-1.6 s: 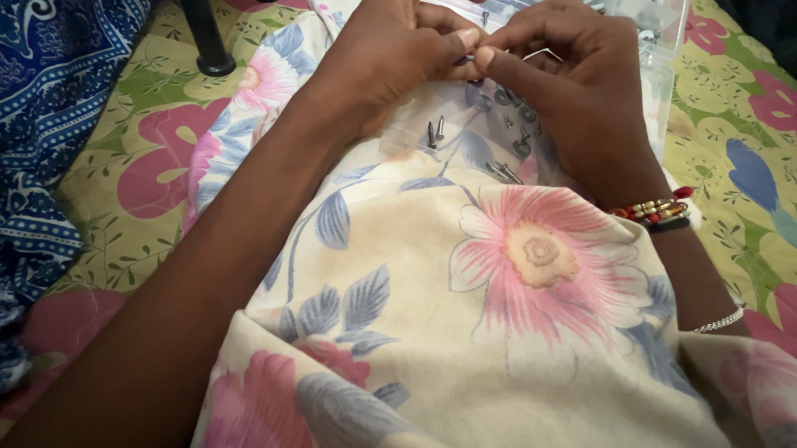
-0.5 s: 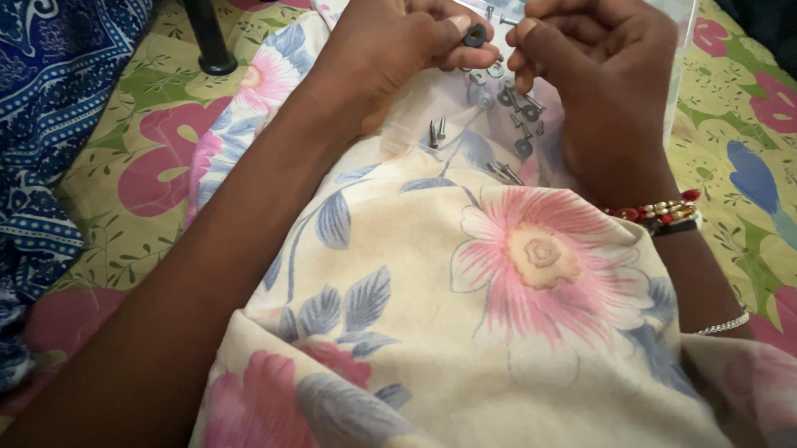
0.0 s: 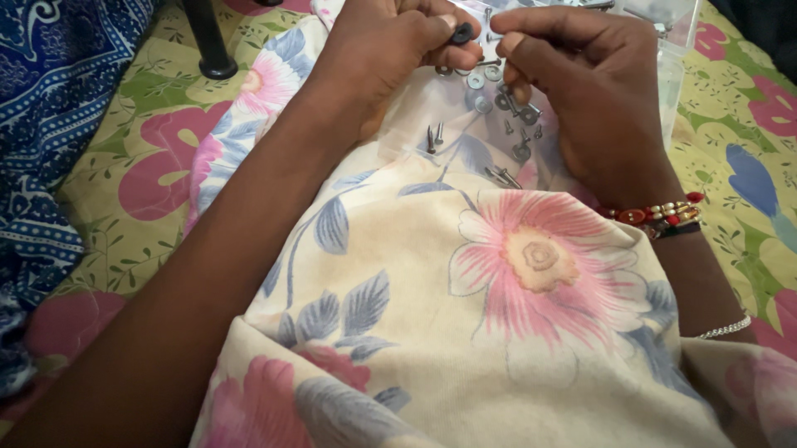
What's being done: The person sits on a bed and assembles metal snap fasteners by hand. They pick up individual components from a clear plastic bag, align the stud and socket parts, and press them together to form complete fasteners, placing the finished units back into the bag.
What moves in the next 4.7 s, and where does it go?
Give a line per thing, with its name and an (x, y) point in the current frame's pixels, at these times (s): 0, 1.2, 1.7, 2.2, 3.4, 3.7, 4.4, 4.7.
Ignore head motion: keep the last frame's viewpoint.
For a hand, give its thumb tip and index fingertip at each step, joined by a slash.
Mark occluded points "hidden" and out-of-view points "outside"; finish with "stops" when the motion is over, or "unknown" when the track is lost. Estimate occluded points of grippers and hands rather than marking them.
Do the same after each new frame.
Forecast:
black rubber washer: (462, 32) (482, 49) (473, 54) (478, 55) hidden hidden hidden hidden
left hand: (449, 24)/(461, 27) (469, 40)/(479, 33) (475, 28)/(479, 39) (468, 20)/(469, 20) (485, 15)/(478, 37) (494, 16)/(481, 50) (502, 17)/(478, 58) outside/(475, 51)
right hand: (519, 45)/(502, 35) (504, 42)/(507, 17) (486, 54)/(490, 29) (493, 58)/(494, 46) (528, 30)/(523, 15) (495, 48)/(493, 30) (501, 45)/(498, 28) (531, 43)/(519, 45)

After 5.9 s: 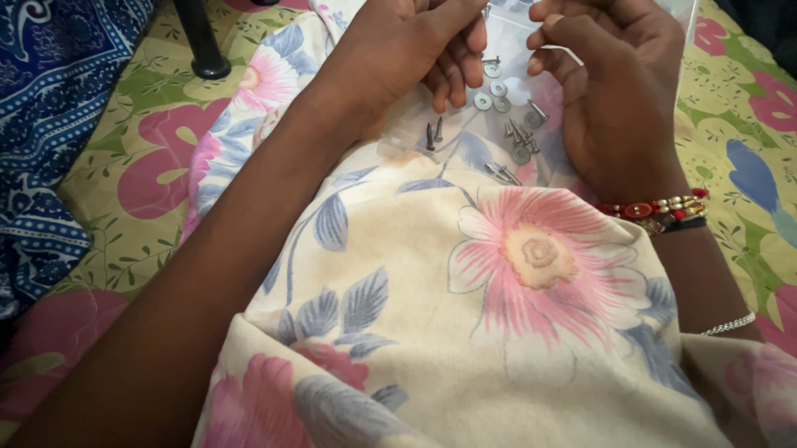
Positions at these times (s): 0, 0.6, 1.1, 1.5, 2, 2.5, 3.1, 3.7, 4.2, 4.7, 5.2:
left hand: outside/(471, 51) outside/(471, 40) (443, 96)/(431, 79) (429, 135)/(436, 122) (476, 164)/(474, 147) (479, 172)/(486, 147) (464, 148)/(484, 130) (491, 90)/(481, 70) (474, 155)/(476, 121) unknown
right hand: (560, 22)/(560, 8) (569, 92)/(569, 75) (591, 210)/(566, 198) (553, 209)/(522, 192) (543, 202)/(513, 165) (534, 174)/(527, 162) (518, 160)/(520, 138) (522, 101)/(523, 85) (518, 153)/(521, 111) (508, 91)/(517, 57) (522, 126)/(538, 64)

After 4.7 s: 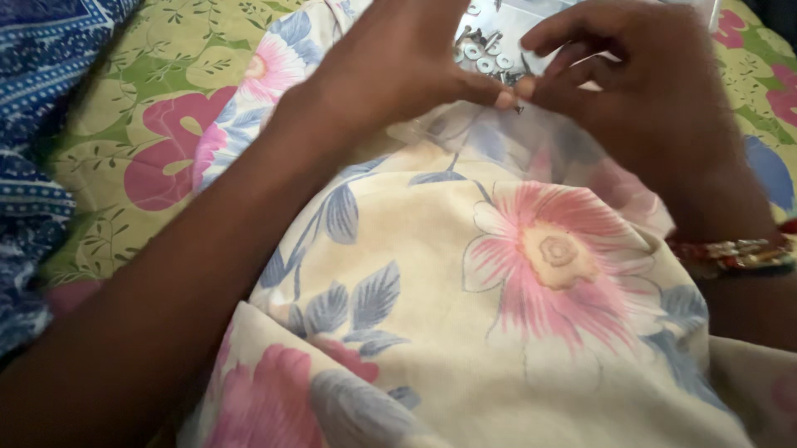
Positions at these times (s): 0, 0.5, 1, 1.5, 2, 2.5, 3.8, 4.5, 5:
right hand: (528, 83)/(537, 47) (540, 119)/(556, 56) (537, 121)/(553, 66) (535, 120)/(558, 52) (530, 124)/(552, 58) (524, 130)/(544, 59) (507, 91)/(516, 65) (523, 100)/(521, 79) (533, 83)/(528, 76)

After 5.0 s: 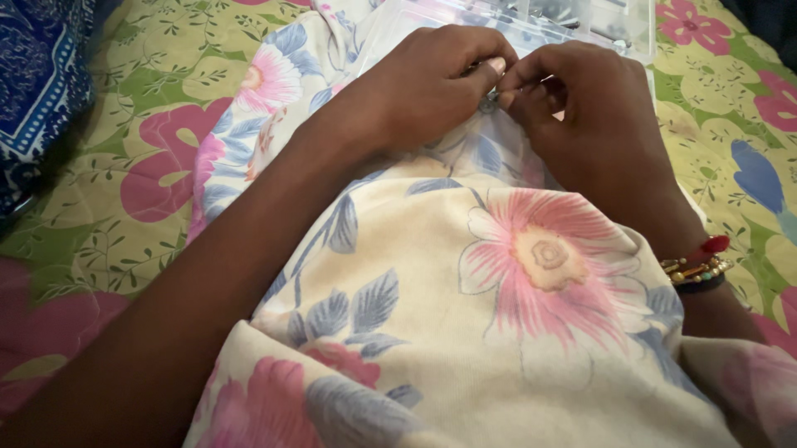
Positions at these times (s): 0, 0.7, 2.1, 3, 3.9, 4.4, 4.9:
left hand: (493, 69)/(508, 80) (516, 89)/(496, 79) (503, 50)/(484, 76) (499, 43)/(483, 72) (502, 37)/(484, 61) (498, 42)/(483, 60) (499, 44)/(484, 64)
right hand: (515, 91)/(511, 85) (514, 80)/(521, 75) (543, 56)/(547, 39) (532, 56)/(520, 52) (550, 51)/(529, 67) (552, 58)/(532, 72) (554, 59)/(533, 73)

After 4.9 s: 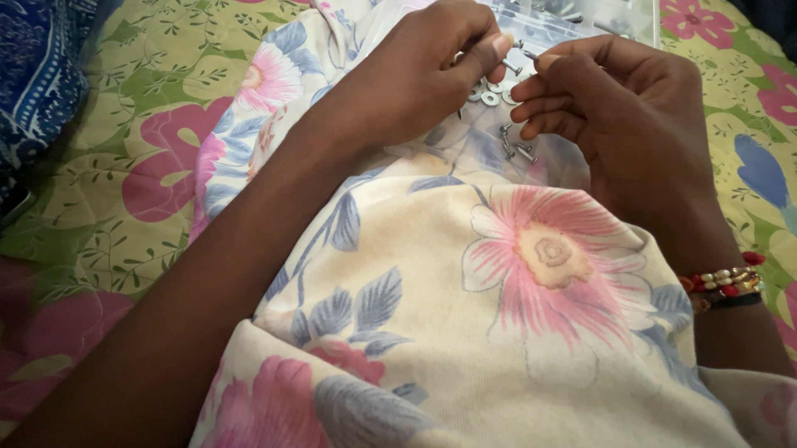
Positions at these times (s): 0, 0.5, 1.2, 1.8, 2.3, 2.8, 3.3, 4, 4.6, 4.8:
small metal screw: (529, 55) (529, 57) (530, 66) (536, 70) (546, 84) hidden hidden hidden hidden hidden
small metal screw: (512, 67) (512, 68) (512, 67) (513, 68) (510, 68) (512, 60) (510, 62) (508, 68) (522, 80) (525, 78)
left hand: (505, 42)/(490, 62) (506, 44)/(490, 64) (505, 42)/(487, 69) (506, 40)/(487, 69) (505, 42)/(484, 68) (504, 38)/(485, 69) (501, 39)/(484, 71) (506, 52)/(491, 59) (497, 55)/(494, 70) (502, 62)/(499, 71)
right hand: (560, 57)/(539, 71) (558, 56)/(537, 71) (563, 59)/(545, 75) (564, 64)/(551, 70) (585, 64)/(567, 80) (592, 30)/(575, 24) (563, 44)/(546, 34) (524, 84)/(517, 69) (551, 70)/(536, 72) (557, 67)/(542, 67)

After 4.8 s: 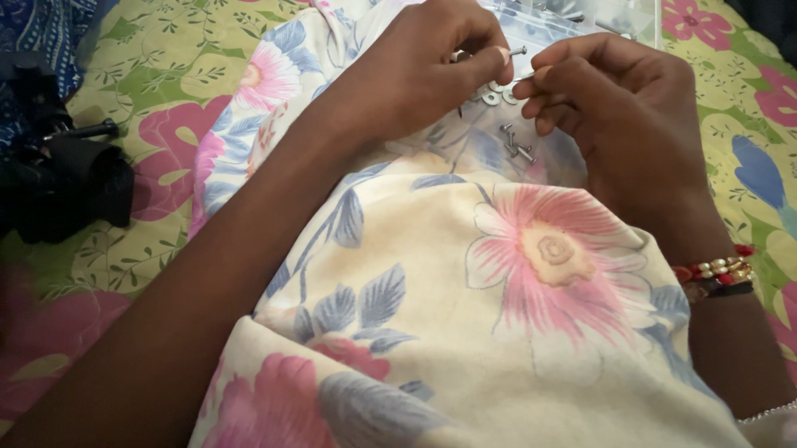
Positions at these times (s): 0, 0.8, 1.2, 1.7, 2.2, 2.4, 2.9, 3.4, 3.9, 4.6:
small metal screw: (518, 51) (525, 65) (523, 72) (518, 74) (515, 79) (516, 78) (516, 51) (516, 50) (519, 56) (523, 45)
left hand: (501, 60)/(498, 69) (507, 76)/(511, 71) (505, 80)/(506, 79) (503, 78)/(500, 75) (500, 82)/(500, 74) (501, 79)/(504, 69) (498, 58)/(505, 56) (498, 52)/(499, 63) (507, 54)/(492, 77) (509, 41)/(493, 51)
right hand: (556, 66)/(542, 66) (567, 61)/(549, 65) (560, 68)/(543, 71) (557, 74)/(529, 69) (552, 78)/(529, 75) (554, 77)/(529, 72) (580, 32)/(561, 35) (554, 37)/(534, 36) (526, 70)/(512, 62) (543, 44)/(520, 76)

